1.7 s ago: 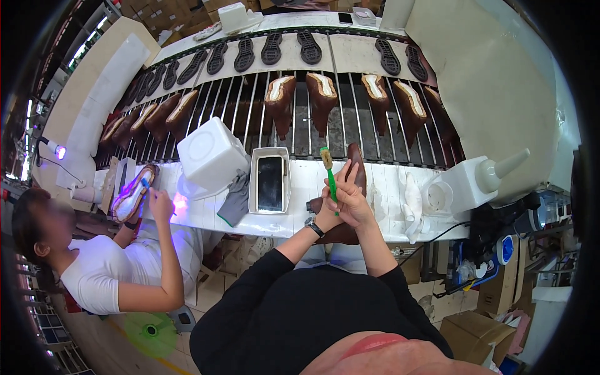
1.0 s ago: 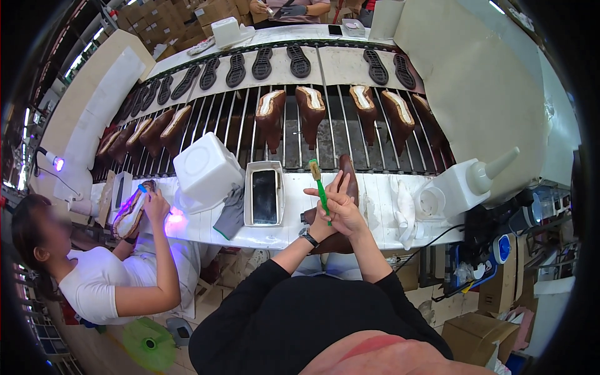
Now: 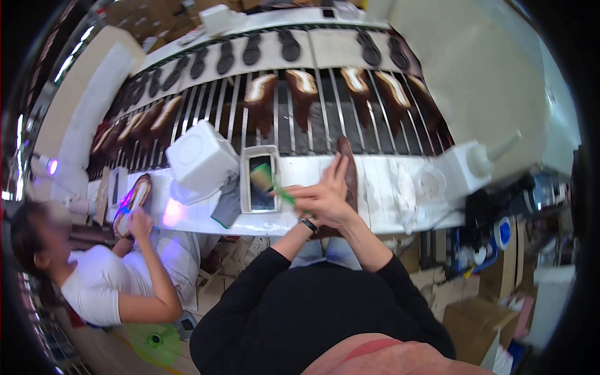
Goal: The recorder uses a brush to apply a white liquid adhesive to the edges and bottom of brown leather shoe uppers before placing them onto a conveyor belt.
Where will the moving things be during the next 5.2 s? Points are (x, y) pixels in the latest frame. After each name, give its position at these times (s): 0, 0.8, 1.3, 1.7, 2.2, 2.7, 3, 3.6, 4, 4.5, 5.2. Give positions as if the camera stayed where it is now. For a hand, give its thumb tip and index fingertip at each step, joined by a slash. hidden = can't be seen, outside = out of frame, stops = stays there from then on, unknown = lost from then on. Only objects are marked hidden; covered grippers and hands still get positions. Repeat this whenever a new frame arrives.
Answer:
brown leather boot upper: (343, 192) (332, 196) (307, 207) (334, 215) (336, 216) (337, 215) (335, 217) (336, 215) stops
green toothbrush: (278, 191) (431, 193) (431, 194) (384, 191) (359, 221) (369, 175) (358, 215) (373, 172) (357, 216) (353, 224) (359, 205)
left hand: (348, 183)/(345, 159) (335, 173)/(328, 170) (328, 224)/(311, 196) (344, 225)/(330, 203) (349, 229)/(328, 207) (346, 231)/(330, 209) (344, 228)/(328, 211) (349, 227)/(330, 211) (348, 226)/(328, 208) (350, 224)/(330, 197) (352, 228)/(336, 183)
right hand: (294, 205)/(281, 195) (435, 205)/(438, 202) (432, 206)/(433, 201) (391, 203)/(387, 198) (364, 229)/(366, 224) (374, 188)/(378, 189) (365, 215)/(366, 215) (377, 178)/(379, 182) (364, 224)/(365, 220) (360, 230)/(362, 226) (369, 215)/(370, 212)

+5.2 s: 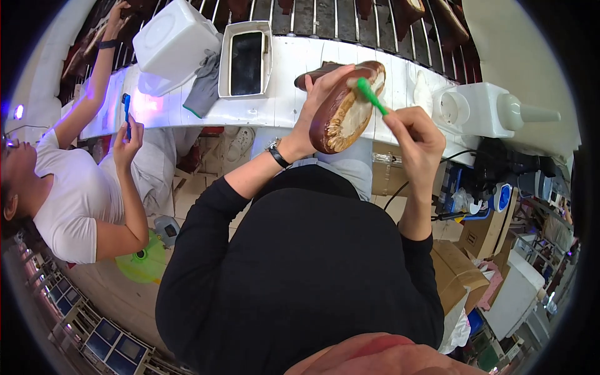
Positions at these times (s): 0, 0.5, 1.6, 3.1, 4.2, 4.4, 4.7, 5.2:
brown leather boot upper: (345, 106) (352, 88) (364, 56) (340, 118) (345, 124) stops
green toothbrush: (377, 103) (382, 100) (425, 24) (444, 114) (366, 70) (369, 81) (367, 81) (369, 149)
left hand: (361, 130)/(350, 71) (345, 127)/(367, 69) (340, 71)/(368, 55) (325, 168)/(314, 111) (343, 176)/(326, 116) unknown
right hand: (387, 119)/(389, 116) (393, 109)/(400, 99) (435, 37)/(439, 33) (444, 114)/(440, 108) (374, 73)/(376, 77) (377, 84)/(380, 90) (377, 85)/(379, 88) (378, 149)/(380, 146)

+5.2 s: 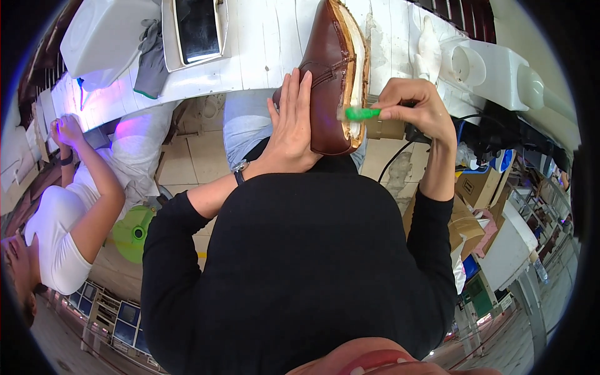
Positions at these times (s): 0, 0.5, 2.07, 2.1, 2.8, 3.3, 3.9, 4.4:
brown leather boot upper: (333, 83) (332, 84) (329, 77) (329, 77) (317, 57) (301, 33) (324, 5) outside
green toothbrush: (369, 113) (369, 110) (376, 121) (381, 117) (388, 46) (401, 20) (369, 20) outside
right hand: (381, 115)/(382, 110) (380, 114)/(379, 113) (386, 123)/(385, 113) (389, 120)/(387, 109) (400, 50)/(401, 40) (411, 27)/(405, 22) (374, 38)/(369, 33) outside

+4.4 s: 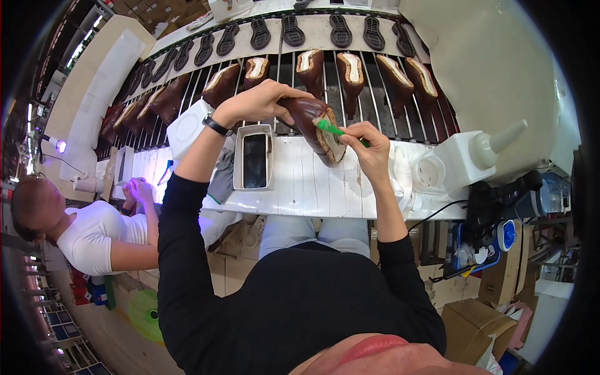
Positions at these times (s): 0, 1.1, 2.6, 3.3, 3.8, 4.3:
brown leather boot upper: (314, 127) (324, 111) (324, 110) (232, 69) (162, 71) (188, 95)
green toothbrush: (340, 133) (356, 101) (389, 141) (361, 190) (359, 196) (361, 197)
left hand: (290, 124)/(314, 99) (307, 100)/(331, 84) (307, 102)/(318, 78) (222, 86)/(195, 73) (161, 74)/(142, 74) (189, 116)/(177, 118)
right hand: (341, 138)/(341, 132) (360, 114)/(360, 110) (396, 149)/(395, 149) (367, 198)/(359, 196) (362, 201)/(355, 200) (365, 202)/(358, 201)

